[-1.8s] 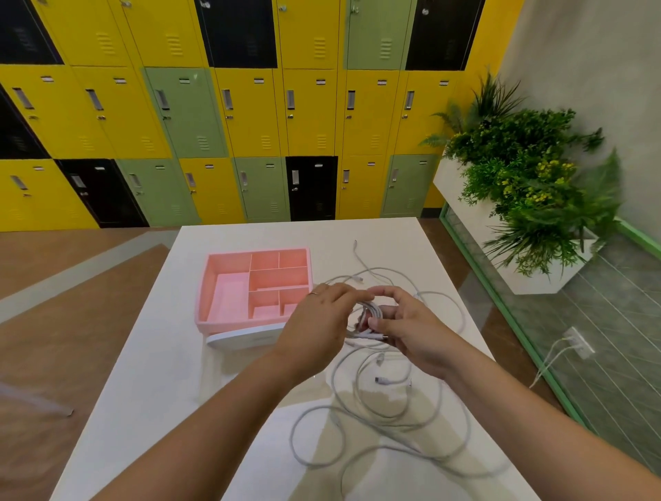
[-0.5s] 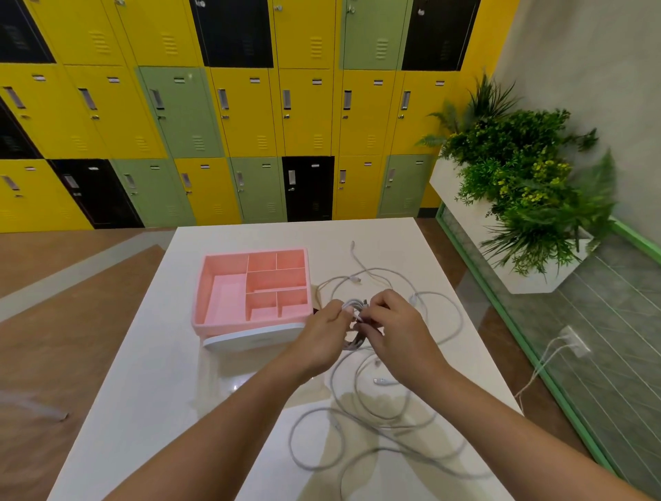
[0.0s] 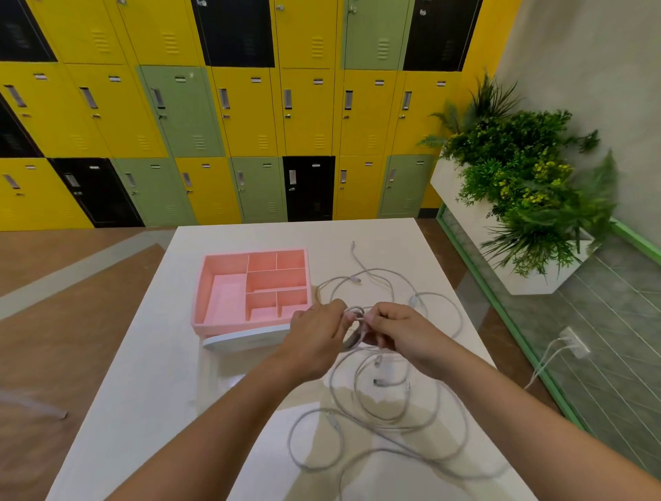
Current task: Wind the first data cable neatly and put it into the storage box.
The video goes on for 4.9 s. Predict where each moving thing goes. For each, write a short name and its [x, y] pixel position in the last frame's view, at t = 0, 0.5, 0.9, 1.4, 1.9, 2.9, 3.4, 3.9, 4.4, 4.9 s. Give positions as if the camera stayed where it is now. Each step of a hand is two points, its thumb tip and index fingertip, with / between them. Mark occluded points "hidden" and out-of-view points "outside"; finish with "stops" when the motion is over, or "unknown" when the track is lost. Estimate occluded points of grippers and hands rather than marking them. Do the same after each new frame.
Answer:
first white data cable: [353, 327] [346, 337] [356, 316] [357, 318] [356, 314] [358, 315] [358, 328] [356, 326] [346, 337] [334, 341]
left hand: [351, 308]/[344, 325] [364, 324]/[339, 335] [350, 296]/[360, 303] [352, 303]/[348, 319] [349, 304]/[358, 312] [353, 317]/[364, 309] [355, 306]/[359, 318] [357, 319]/[361, 302] [342, 318]/[348, 314] [328, 318]/[335, 310]
right hand: [364, 315]/[366, 330] [375, 308]/[373, 311] [377, 309]/[357, 309] [364, 318]/[356, 305] [370, 308]/[375, 294] [372, 305]/[371, 286] [372, 318]/[365, 316] [366, 318]/[373, 307] [359, 321]/[350, 319] [350, 329]/[344, 333]

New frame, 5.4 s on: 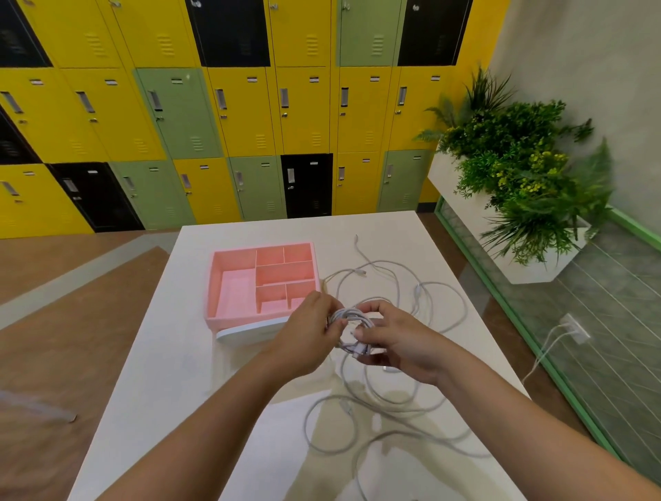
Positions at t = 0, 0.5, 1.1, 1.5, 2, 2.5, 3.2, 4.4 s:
first white data cable: [351, 331] [351, 342] [351, 324] [297, 334] [257, 355] [255, 360] [228, 353] [221, 357]
white storage box lid: [258, 332] [258, 332] [258, 332] [258, 332] [258, 332] [258, 332] [256, 320] [249, 321]
left hand: [344, 315]/[344, 309] [353, 321]/[335, 346] [342, 321]/[339, 336] [268, 339]/[266, 346] [232, 383]/[229, 369] [224, 348]/[216, 328] [221, 316]/[217, 315] [217, 322]/[216, 322]
right hand: [352, 333]/[352, 316] [352, 349]/[350, 325] [352, 340]/[351, 322] [310, 349]/[306, 331] [282, 365]/[280, 353] [282, 366]/[282, 351] [255, 357]/[258, 353] [251, 378]/[245, 370]

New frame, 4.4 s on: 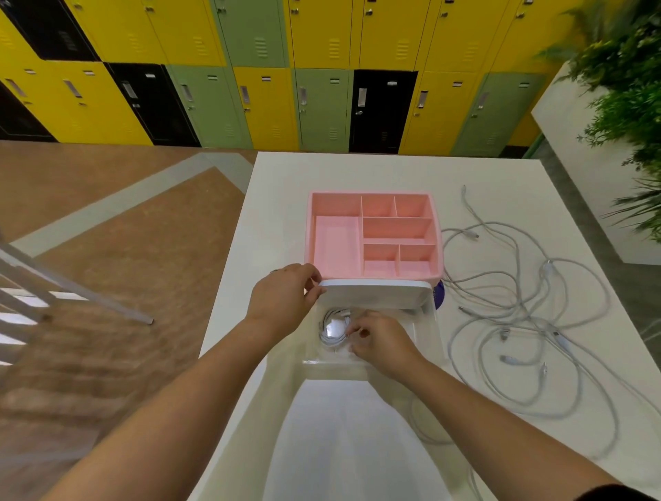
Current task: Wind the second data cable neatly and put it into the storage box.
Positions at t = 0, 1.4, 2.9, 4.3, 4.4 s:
first white data cable: [336, 327] [392, 336] [392, 336] hidden hidden
second white data cable: hidden [511, 448] [648, 251] outside outside
white storage box lid: [375, 293] [584, 342] stops
left hand: [323, 281]/[319, 280] [512, 372]/[480, 334] [657, 208]/outside outside outside
right hand: [352, 345]/[346, 335] [558, 399]/[534, 385] [615, 283]/[601, 290] outside outside

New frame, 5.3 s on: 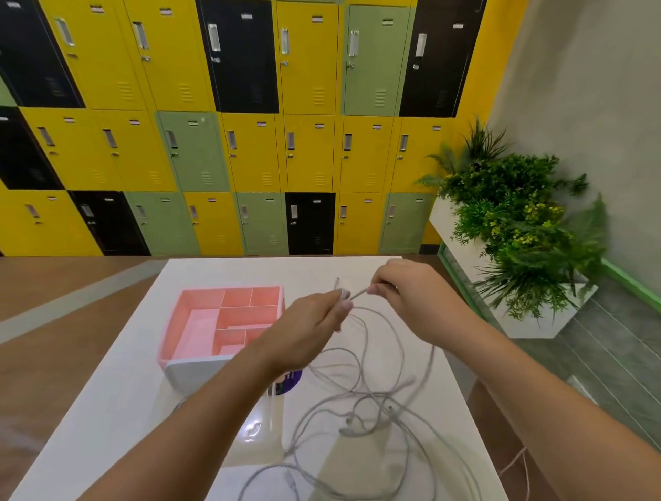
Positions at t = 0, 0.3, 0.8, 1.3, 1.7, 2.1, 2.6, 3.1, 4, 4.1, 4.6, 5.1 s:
second white data cable: [356, 295] [347, 283] [352, 290] [333, 288] [349, 299] [350, 304] [349, 295] [345, 278] [358, 304] [358, 307] [351, 301] [357, 294]
left hand: [347, 298]/[348, 313] [333, 286]/[351, 287] [346, 293]/[369, 299] [333, 274]/[340, 246] [352, 300]/[354, 322] [355, 308]/[354, 326] [344, 291]/[368, 296] [348, 267]/[357, 243] [351, 290]/[365, 314] [351, 283]/[364, 311] [345, 274]/[356, 302] [344, 275]/[354, 295]
right hand: [370, 283]/[372, 290] [374, 268]/[367, 273] [394, 250]/[388, 255] [337, 341]/[339, 347] [359, 298]/[364, 303] [364, 282]/[372, 289] [390, 270]/[385, 278] [346, 313]/[344, 327] [377, 273]/[373, 273] [376, 273]/[369, 270] [354, 304]/[348, 282] [347, 308]/[353, 280]

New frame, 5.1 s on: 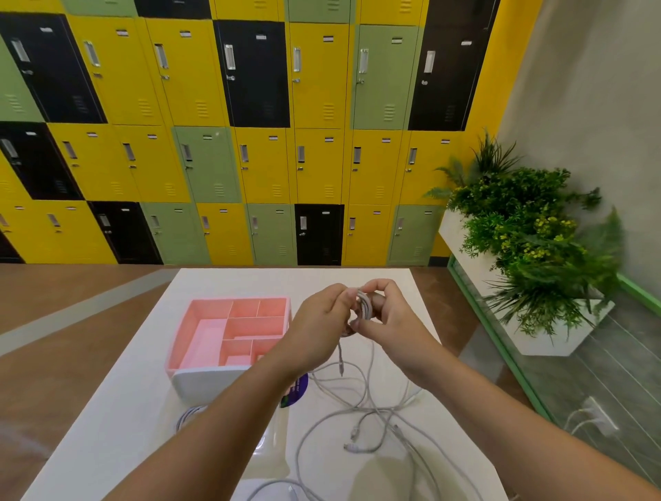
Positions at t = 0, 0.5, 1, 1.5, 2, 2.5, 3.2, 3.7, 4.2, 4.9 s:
second white data cable: [362, 308] [364, 307] [363, 305] [364, 321] [343, 310] [338, 317] [338, 322] [345, 327] [344, 327] [348, 322]
left hand: [349, 288]/[359, 308] [353, 290]/[362, 314] [358, 294]/[362, 318] [348, 299]/[350, 317] [334, 288]/[344, 312] [327, 287]/[329, 305] [331, 288]/[324, 307] [345, 305]/[345, 319] [344, 296]/[339, 324] [347, 284]/[344, 314]
right hand: [352, 322]/[358, 294] [351, 310]/[369, 283] [358, 303]/[368, 287] [373, 318]/[356, 296] [347, 306]/[354, 324] [344, 324]/[345, 332] [351, 330]/[344, 334] [365, 314]/[357, 328] [381, 293]/[375, 298] [347, 321]/[348, 325]

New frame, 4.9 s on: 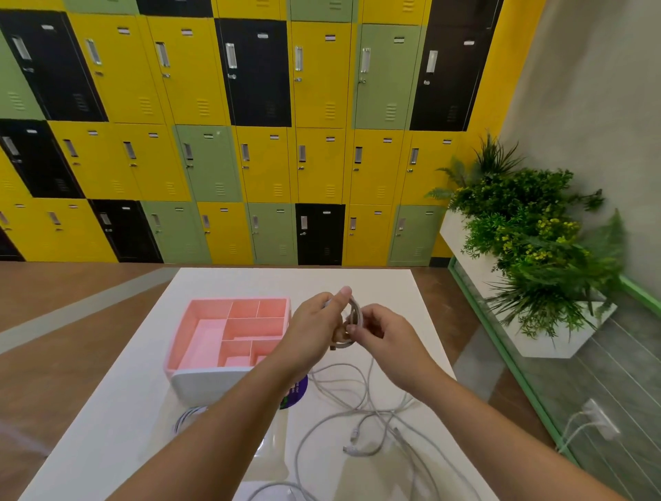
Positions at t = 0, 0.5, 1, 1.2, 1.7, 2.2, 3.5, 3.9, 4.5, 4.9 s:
second white data cable: [348, 324] [348, 335] [347, 326] [348, 327] [352, 337] [340, 335] [351, 344] [347, 339] stops
left hand: [348, 286]/[344, 317] [347, 300]/[357, 302] [341, 297]/[337, 308] [347, 301]/[351, 315] [354, 330]/[349, 319] [347, 315]/[333, 329] [348, 313]/[345, 317] [342, 306]/[337, 320] [345, 324]/[340, 323] [345, 343]/[344, 319]
right hand: [348, 324]/[349, 328] [354, 324]/[350, 308] [349, 332]/[356, 294] [354, 331]/[353, 300] [362, 319]/[355, 313] [361, 306]/[355, 307] [349, 332]/[352, 271] [346, 334]/[342, 283] [355, 329]/[360, 314] [360, 323]/[357, 312]

